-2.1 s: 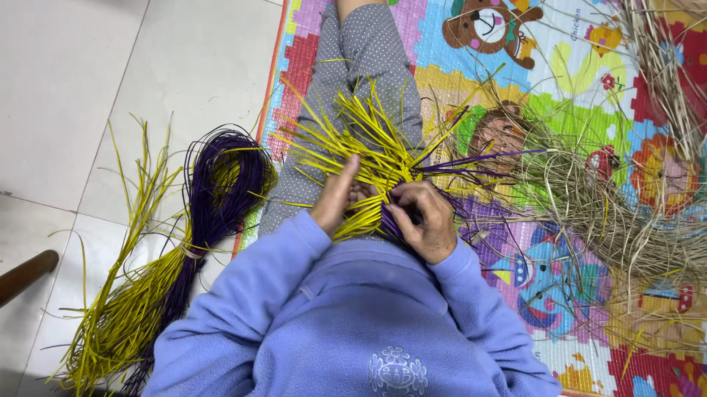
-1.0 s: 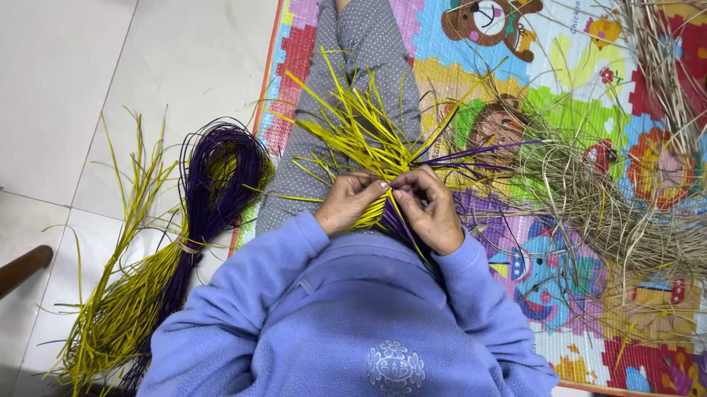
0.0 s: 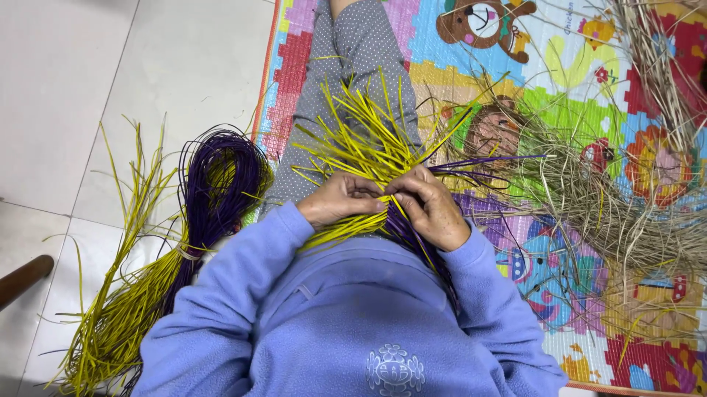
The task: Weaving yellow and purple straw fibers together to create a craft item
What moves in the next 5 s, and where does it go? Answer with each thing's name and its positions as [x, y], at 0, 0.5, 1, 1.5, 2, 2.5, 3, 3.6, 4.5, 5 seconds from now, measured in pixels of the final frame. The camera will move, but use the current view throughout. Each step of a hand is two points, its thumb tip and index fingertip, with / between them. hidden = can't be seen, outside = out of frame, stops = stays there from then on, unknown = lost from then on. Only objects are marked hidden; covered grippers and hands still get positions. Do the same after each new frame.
left hand: [381, 212]/[383, 198] [382, 191]/[381, 195] [394, 191]/[390, 195] [393, 194]/[386, 196] [388, 197]/[382, 200] [391, 198]/[384, 200] stops
right hand: [397, 196]/[389, 192] [395, 196]/[389, 187] [392, 212]/[396, 207] [395, 211]/[400, 211] [404, 226]/[402, 220] [409, 188]/[398, 179] [412, 194]/[398, 180] [404, 191]/[400, 187] [401, 190]/[408, 187] [401, 205]/[393, 203]

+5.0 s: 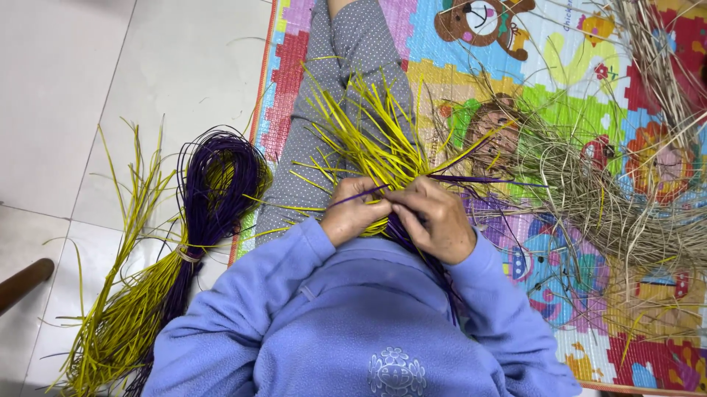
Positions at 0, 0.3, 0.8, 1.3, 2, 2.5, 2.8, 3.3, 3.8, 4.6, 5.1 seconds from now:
left hand: [391, 200]/[388, 200] [395, 200]/[389, 201] [386, 191]/[387, 197] [394, 194]/[391, 195] [392, 194]/[392, 193] [372, 192]/[371, 194] [371, 189]/[371, 192] [378, 197]/[378, 197] [376, 197]/[383, 195] [372, 188]/[372, 200] [367, 202]/[362, 192]
right hand: [397, 204]/[389, 202] [397, 195]/[393, 188] [403, 202]/[407, 201] [396, 211]/[395, 208] [434, 224]/[440, 222] [393, 202]/[397, 194] [394, 205]/[397, 196] [391, 196]/[387, 187] [391, 202]/[390, 198] [384, 208]/[390, 192] [384, 209]/[379, 187]

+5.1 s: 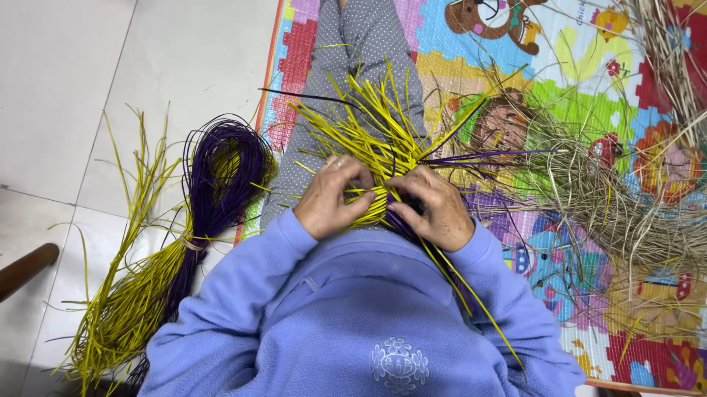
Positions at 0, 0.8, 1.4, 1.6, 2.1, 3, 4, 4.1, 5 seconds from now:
left hand: [373, 197]/[368, 187] [374, 194]/[369, 196] [382, 184]/[376, 187] [384, 201]/[378, 186] [375, 193]/[374, 190] [377, 195]/[366, 188] [379, 182]/[378, 191] [384, 186]/[380, 193] [383, 191]/[378, 185]
right hand: [390, 204]/[386, 183] [388, 206]/[381, 188] [384, 193]/[386, 190] [386, 192]/[389, 187] [396, 187]/[394, 184] [387, 228]/[388, 213] [401, 219]/[400, 220] [400, 220]/[401, 222] [399, 193]/[395, 185]

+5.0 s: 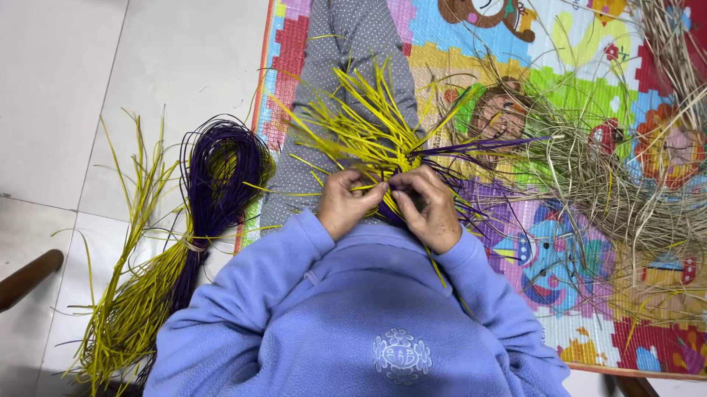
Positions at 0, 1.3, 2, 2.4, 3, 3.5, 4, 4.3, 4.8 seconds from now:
right hand: [395, 191]/[391, 182] [358, 236]/[339, 226] [405, 194]/[399, 181] [385, 184]/[381, 180] [395, 203]/[388, 199] [390, 198]/[389, 197] [394, 214]/[388, 207] [399, 177]/[388, 170] [397, 197]/[396, 181]

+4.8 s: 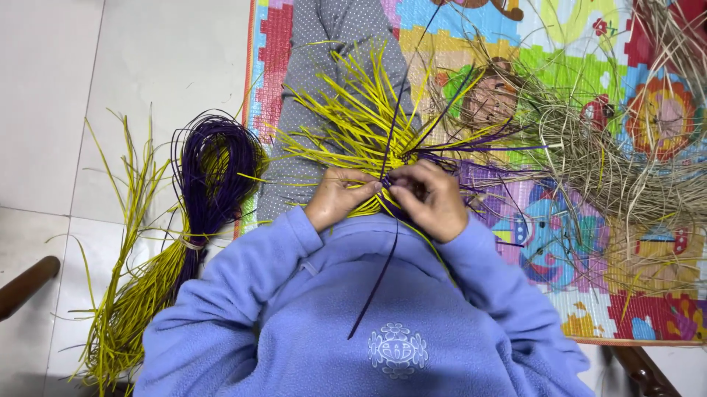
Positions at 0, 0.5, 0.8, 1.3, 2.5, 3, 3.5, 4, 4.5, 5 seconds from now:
left hand: [377, 188]/[379, 179] [379, 177]/[374, 174] [382, 182]/[378, 176] [383, 185]/[380, 178] [379, 182]/[373, 178] [369, 192]/[371, 187] [356, 179]/[363, 177] [354, 175]/[362, 173] [340, 179]/[349, 174] [343, 167]/[356, 167]
right hand: [392, 192]/[391, 176] [390, 193]/[387, 175] [396, 188]/[389, 171] [398, 185]/[387, 176] [415, 170]/[398, 165] [350, 233]/[326, 218] [392, 192]/[387, 174] [384, 188]/[376, 164] stops

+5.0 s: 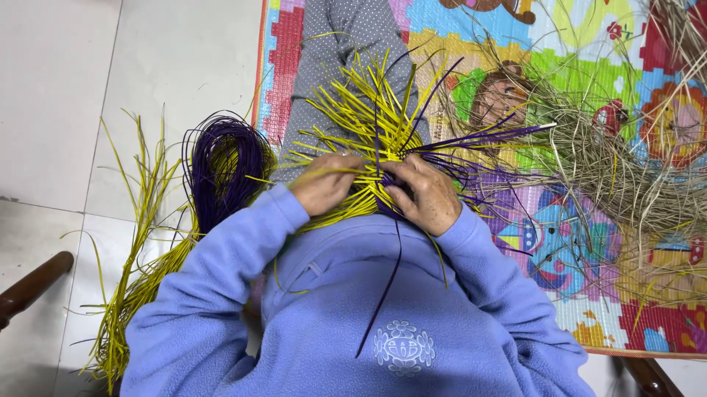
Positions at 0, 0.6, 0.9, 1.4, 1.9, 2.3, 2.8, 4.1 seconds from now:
left hand: [349, 167]/[362, 168] [375, 193]/[377, 194] [375, 193]/[379, 190] [381, 186]/[381, 181] [385, 187]/[384, 178] [381, 187]/[383, 179] [382, 183]/[385, 177] [376, 171]/[369, 159]
right hand: [388, 190]/[381, 167] [390, 178]/[385, 172] [389, 182]/[390, 177] [392, 201]/[391, 200] [400, 204]/[404, 196] [392, 189]/[393, 187] [392, 165]/[388, 163] [391, 165]/[386, 161]

